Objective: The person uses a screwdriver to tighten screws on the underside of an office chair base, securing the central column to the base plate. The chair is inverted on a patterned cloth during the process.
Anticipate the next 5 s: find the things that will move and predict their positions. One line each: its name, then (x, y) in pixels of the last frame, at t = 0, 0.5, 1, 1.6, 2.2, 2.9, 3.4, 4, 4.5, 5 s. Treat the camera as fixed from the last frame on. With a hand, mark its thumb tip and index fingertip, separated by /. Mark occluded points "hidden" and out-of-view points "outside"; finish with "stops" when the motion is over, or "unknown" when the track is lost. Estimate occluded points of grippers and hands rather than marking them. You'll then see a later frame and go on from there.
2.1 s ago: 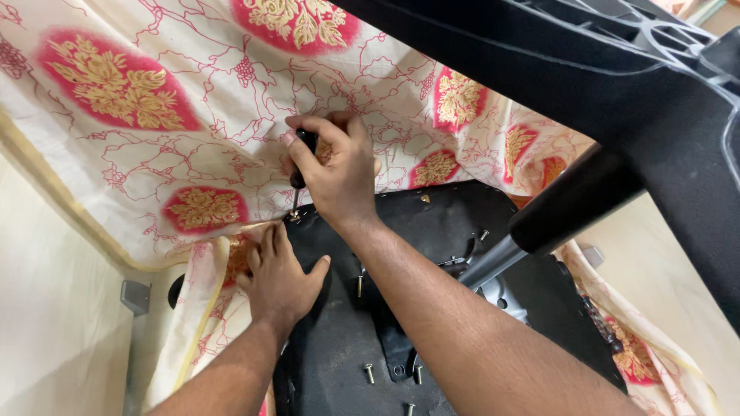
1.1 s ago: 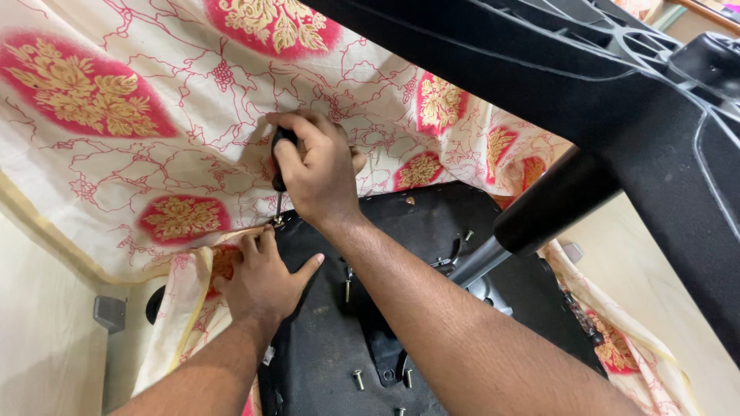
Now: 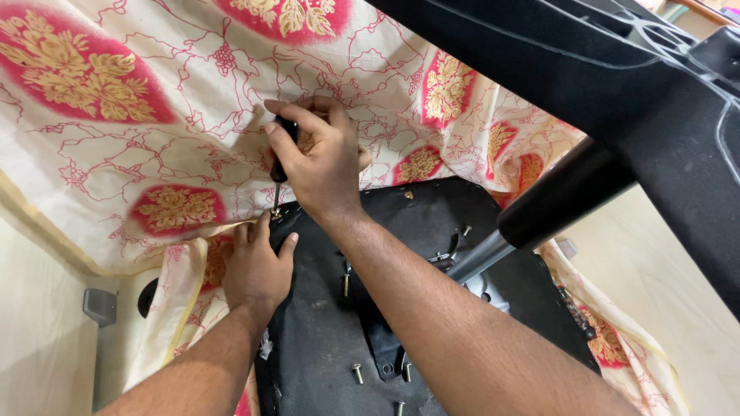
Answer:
right hand: (272, 129)/(278, 106) (281, 121)/(279, 99) (256, 129)/(266, 108) (273, 131)/(259, 106) (253, 133)/(261, 113) (255, 136)/(254, 106) (261, 131)/(263, 98) (274, 120)/(269, 104) (285, 120)/(275, 99) (297, 123)/(292, 105)

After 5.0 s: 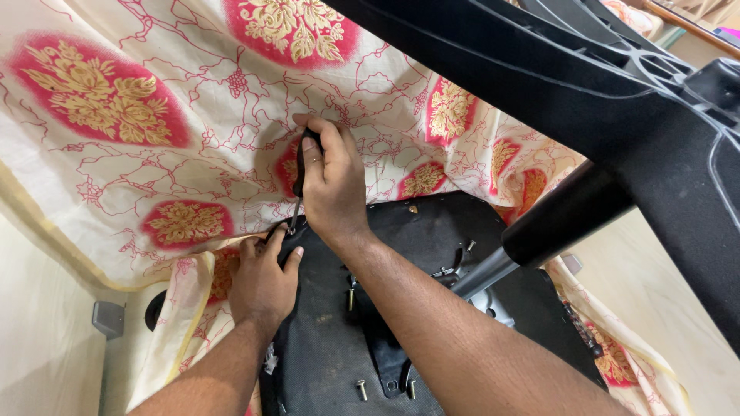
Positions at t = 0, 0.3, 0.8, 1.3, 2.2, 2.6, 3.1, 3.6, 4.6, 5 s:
black-handled screwdriver: (301, 181) (305, 186) (361, 178) (375, 179) (370, 181) (371, 182) (364, 184) (374, 181) stops
small metal screw: (291, 231) (296, 240) (284, 249) (283, 250) hidden hidden hidden hidden hidden hidden
left hand: (302, 252)/(282, 225) (301, 251)/(294, 235) (303, 251)/(282, 242) (299, 249)/(276, 242) (323, 257)/(301, 227) stops
right hand: (308, 141)/(304, 123) (313, 143)/(307, 126) (369, 141)/(377, 125) (385, 146)/(392, 131) (371, 154)/(379, 132) (373, 153)/(381, 129) (360, 160)/(371, 134) (387, 153)/(399, 138) (377, 154)/(381, 138) (382, 149)/(391, 132)

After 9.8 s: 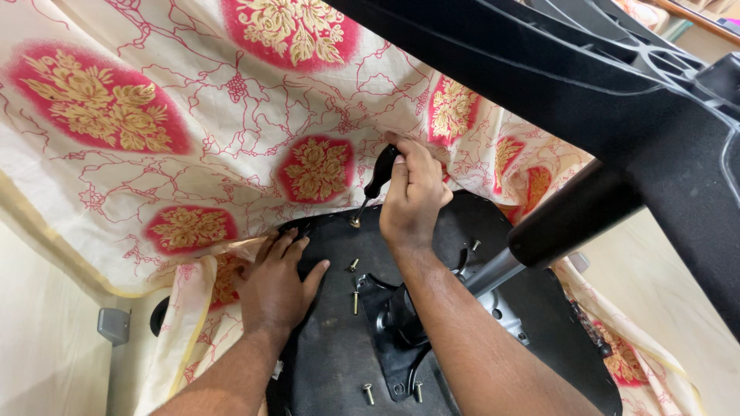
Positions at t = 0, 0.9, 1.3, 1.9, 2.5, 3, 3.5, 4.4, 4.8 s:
right hand: (397, 157)/(392, 136) (384, 161)/(393, 147) (387, 161)/(395, 147) (395, 157)/(396, 137) (393, 156)/(404, 129) (393, 161)/(398, 134) (378, 164)/(392, 145) (381, 165)/(392, 143) (387, 162)/(396, 143)

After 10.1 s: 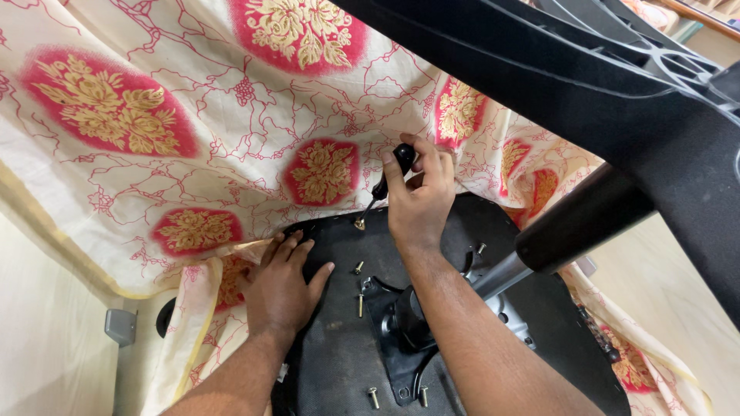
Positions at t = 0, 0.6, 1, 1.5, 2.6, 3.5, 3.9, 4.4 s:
right hand: (386, 156)/(405, 137) (391, 149)/(403, 149) (394, 147)/(419, 165) (402, 149)/(407, 180) (404, 145)/(408, 139) (399, 153)/(403, 136) (398, 158)/(403, 136) (382, 164)/(393, 144)

